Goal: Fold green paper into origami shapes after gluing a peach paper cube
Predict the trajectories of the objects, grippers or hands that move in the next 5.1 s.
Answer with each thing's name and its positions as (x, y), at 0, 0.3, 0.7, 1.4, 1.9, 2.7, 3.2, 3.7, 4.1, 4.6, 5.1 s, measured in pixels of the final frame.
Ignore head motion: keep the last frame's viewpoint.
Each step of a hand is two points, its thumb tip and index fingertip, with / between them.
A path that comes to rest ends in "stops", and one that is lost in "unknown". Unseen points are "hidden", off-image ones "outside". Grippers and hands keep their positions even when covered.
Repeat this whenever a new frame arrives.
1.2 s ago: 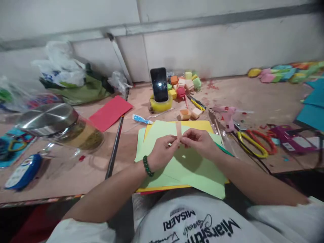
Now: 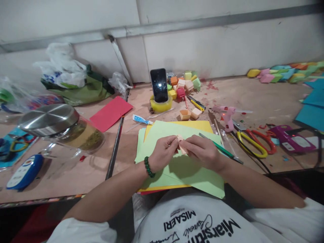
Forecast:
peach paper strip: (181, 144) (179, 139) (182, 139) (181, 146) (184, 137) (184, 146) (183, 146) (181, 140) (182, 139) (188, 132) (181, 139)
left hand: (181, 138)/(178, 150) (184, 137)/(181, 146) (182, 138)/(180, 150) (182, 139)/(181, 148) (189, 143)/(185, 150) (182, 144)/(183, 152) (183, 141)/(182, 151) (182, 141)/(183, 148) (183, 142)/(185, 149) (172, 128)/(183, 129) (180, 145)/(180, 152)
right hand: (186, 146)/(177, 144) (187, 146)/(175, 142) (184, 138)/(182, 139) (186, 140)/(181, 140) (183, 140)/(182, 144) (186, 146)/(180, 146) (187, 146)/(180, 147) (183, 141)/(182, 142) (184, 140)/(187, 144) (193, 127)/(195, 133) (179, 144)/(181, 139)

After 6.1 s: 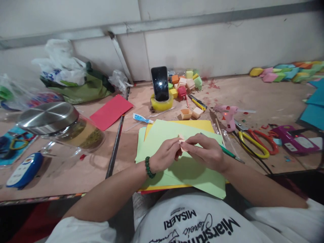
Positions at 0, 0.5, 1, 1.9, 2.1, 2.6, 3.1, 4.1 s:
peach paper strip: (182, 143) (181, 141) (183, 139) (179, 136) (180, 139) (183, 139) stops
right hand: (187, 148)/(178, 148) (186, 146)/(182, 144) (185, 140)/(188, 144) (180, 140)/(181, 141) (180, 142)/(182, 140) (183, 139)/(187, 141) (183, 139)/(185, 144) (184, 141)/(187, 145)

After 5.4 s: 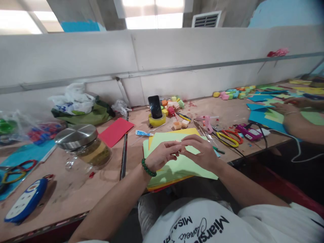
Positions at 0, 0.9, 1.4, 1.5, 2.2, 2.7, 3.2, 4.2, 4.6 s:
peach paper strip: hidden (181, 131) (178, 134) (178, 132) (176, 131) (177, 131) (177, 130) (176, 130) (174, 127)
pink hot glue gun: (206, 122) (206, 122) (210, 117) (221, 114) (202, 133) (202, 133) (202, 134) hidden hidden
left hand: (184, 146)/(184, 149) (186, 131)/(181, 133) (180, 133)/(177, 134) (179, 132)/(177, 133) (180, 132)/(175, 130) (180, 132)/(177, 131) (180, 131)/(177, 129) (179, 131)/(176, 129) (174, 127)/(173, 127)
right hand: (182, 149)/(180, 147) (209, 123)/(212, 124) (207, 123)/(207, 123) (210, 120)/(211, 121) (195, 141)/(189, 133) (194, 142)/(188, 132) (193, 141)/(186, 131) unknown

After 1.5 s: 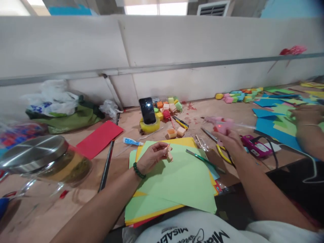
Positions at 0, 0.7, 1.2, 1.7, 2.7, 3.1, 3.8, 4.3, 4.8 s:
peach paper strip: (169, 148) (166, 146) (167, 147) (167, 146) (166, 146) (164, 142) (160, 137) (157, 135) (161, 137)
open peach paper box: (172, 133) (172, 133) (172, 133) (172, 133) (172, 133) (172, 133) (172, 133) (170, 134) (172, 174)
pink hot glue gun: (223, 126) (198, 154) (198, 154) (197, 156) hidden hidden (206, 131) stops
left hand: (170, 150)/(168, 148) (170, 150)/(166, 145) (170, 150)/(168, 146) (170, 149)/(168, 144) (169, 149)/(167, 144) (164, 142)/(163, 140) (161, 140)/(157, 137) (156, 136)/(152, 132) (160, 140)/(156, 136)
right hand: (210, 131)/(210, 132) (189, 163)/(183, 151) (188, 164)/(180, 150) (186, 163)/(179, 149) unknown

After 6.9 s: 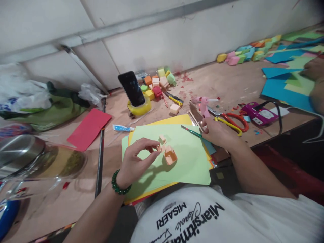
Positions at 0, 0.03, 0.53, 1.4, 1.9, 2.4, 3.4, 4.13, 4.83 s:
peach paper strip: (163, 148) (163, 148) (165, 154) (165, 155) (168, 156) (168, 156) (168, 153) stops
wooden skewer: hidden hidden (233, 103) (249, 145) (222, 151) (203, 155) (186, 148) (185, 140) (181, 149)
left hand: (159, 149)/(161, 146) (159, 150)/(161, 147) (161, 153)/(163, 151) (164, 146)/(158, 152) (168, 154)/(166, 154) (169, 155)/(168, 157) (172, 162)/(172, 151) (169, 162)/(172, 154) (171, 163)/(172, 157)
right hand: (206, 133)/(202, 127) (206, 133)/(202, 126) (211, 115)/(211, 108) (251, 148)/(240, 144) unknown

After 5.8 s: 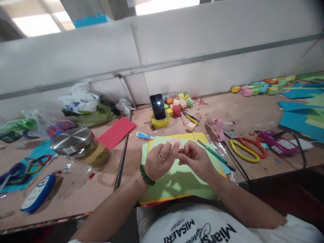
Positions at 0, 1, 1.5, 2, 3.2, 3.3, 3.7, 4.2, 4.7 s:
peach paper strip: (170, 150) (179, 153) (173, 144) (167, 139) (165, 141) (165, 140) (162, 138) (161, 139) (149, 132)
open peach paper box: (178, 147) (167, 147) (161, 138) (155, 136) (154, 136) (153, 136) (149, 134) (148, 134) (135, 130)
pink hot glue gun: (218, 126) (218, 126) (218, 126) (234, 118) (202, 155) (202, 157) (243, 118) (217, 128) (218, 129)
left hand: (171, 149)/(177, 143) (179, 152)/(173, 141) (172, 144)/(168, 137) (166, 140)/(162, 137) (164, 141)/(161, 135) (163, 141)/(160, 135) (162, 139)/(156, 135) (161, 137)/(155, 134) (148, 132)/(143, 132)
right hand: (175, 154)/(186, 156) (184, 155)/(185, 153) (216, 132)/(221, 132) (218, 126)/(220, 128) (190, 164)/(182, 152) (192, 169)/(182, 157) (224, 122)/(227, 125) (213, 137)/(225, 142) (192, 149)/(193, 147)

